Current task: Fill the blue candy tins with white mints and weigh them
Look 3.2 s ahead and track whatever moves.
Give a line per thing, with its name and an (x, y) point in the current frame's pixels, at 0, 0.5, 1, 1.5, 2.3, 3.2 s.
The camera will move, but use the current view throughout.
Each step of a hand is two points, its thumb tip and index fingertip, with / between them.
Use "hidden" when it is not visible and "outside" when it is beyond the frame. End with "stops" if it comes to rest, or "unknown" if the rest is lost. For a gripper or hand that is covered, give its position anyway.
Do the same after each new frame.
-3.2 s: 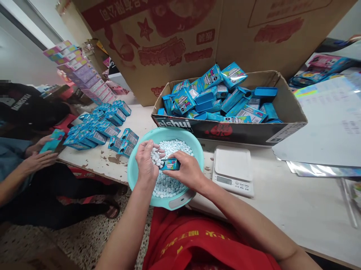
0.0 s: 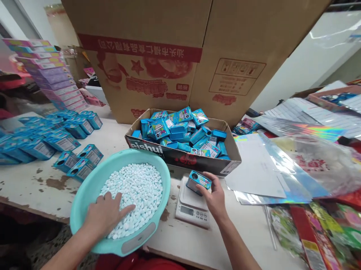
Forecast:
blue candy tin: hidden hidden (265, 200) (223, 221) (138, 192) (135, 195)
handful of white mints: hidden hidden hidden (115, 193) (114, 182) (119, 191)
right hand: (200, 181)/(207, 172) (178, 146)/(181, 143) (257, 208)/(264, 200) (224, 229)/(226, 215) (136, 200)/(141, 193) (133, 201)/(137, 194)

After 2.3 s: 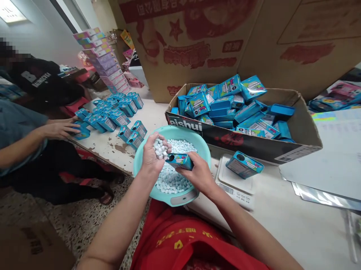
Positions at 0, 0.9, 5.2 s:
handful of white mints: (161, 149) (166, 156) hidden

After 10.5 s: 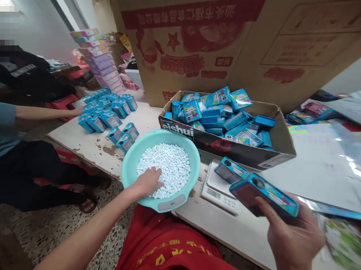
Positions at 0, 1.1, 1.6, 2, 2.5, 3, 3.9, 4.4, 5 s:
blue candy tin: (230, 171) (231, 170) (194, 160) (171, 163) (178, 162) (235, 174) stops
blue candy tin: (264, 198) (280, 216) stops
handful of white mints: hidden (153, 167) (152, 153) (155, 151) (152, 150) hidden hidden hidden hidden
left hand: (161, 184)/(159, 179) (154, 155)/(157, 159) (151, 133)/(156, 143) (155, 129)/(156, 142) (153, 130)/(154, 143) (164, 179)/(163, 173) (167, 182)/(165, 176) stops
right hand: (256, 195)/(271, 192) (229, 168)/(243, 160) (190, 165)/(198, 154) (165, 167)/(170, 158) (174, 168)/(181, 158) (233, 173)/(240, 168) (235, 222)/(240, 215) (237, 213)/(243, 208) (232, 178)/(251, 169)

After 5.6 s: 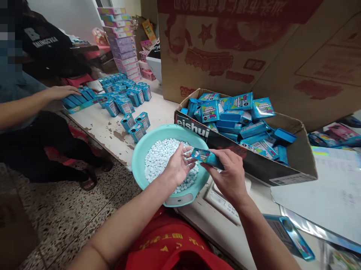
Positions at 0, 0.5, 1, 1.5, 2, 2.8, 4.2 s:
blue candy tin: (205, 157) (240, 175) (240, 180) (240, 180) (240, 180) (208, 160) (240, 172)
left hand: (181, 142)/(191, 146) (177, 167)/(175, 157) (179, 170)/(177, 164) (179, 170)/(175, 169) (218, 167)/(219, 163) (185, 145)/(195, 147) (200, 158)/(199, 153)
right hand: (204, 161)/(208, 151) (238, 179)/(249, 173) (254, 193)/(267, 186) (243, 238)/(251, 232) (249, 236)/(260, 231) (210, 163)/(211, 154) (240, 175)/(249, 167)

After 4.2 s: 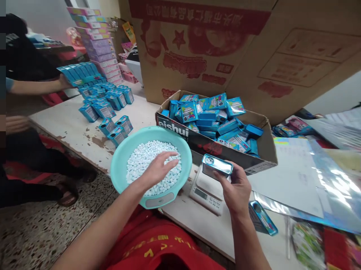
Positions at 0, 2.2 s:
blue candy tin: (217, 167) (138, 110)
left hand: (178, 158)/(179, 153) (139, 113)/(131, 107)
right hand: (215, 169)/(223, 161) (209, 216)/(214, 203)

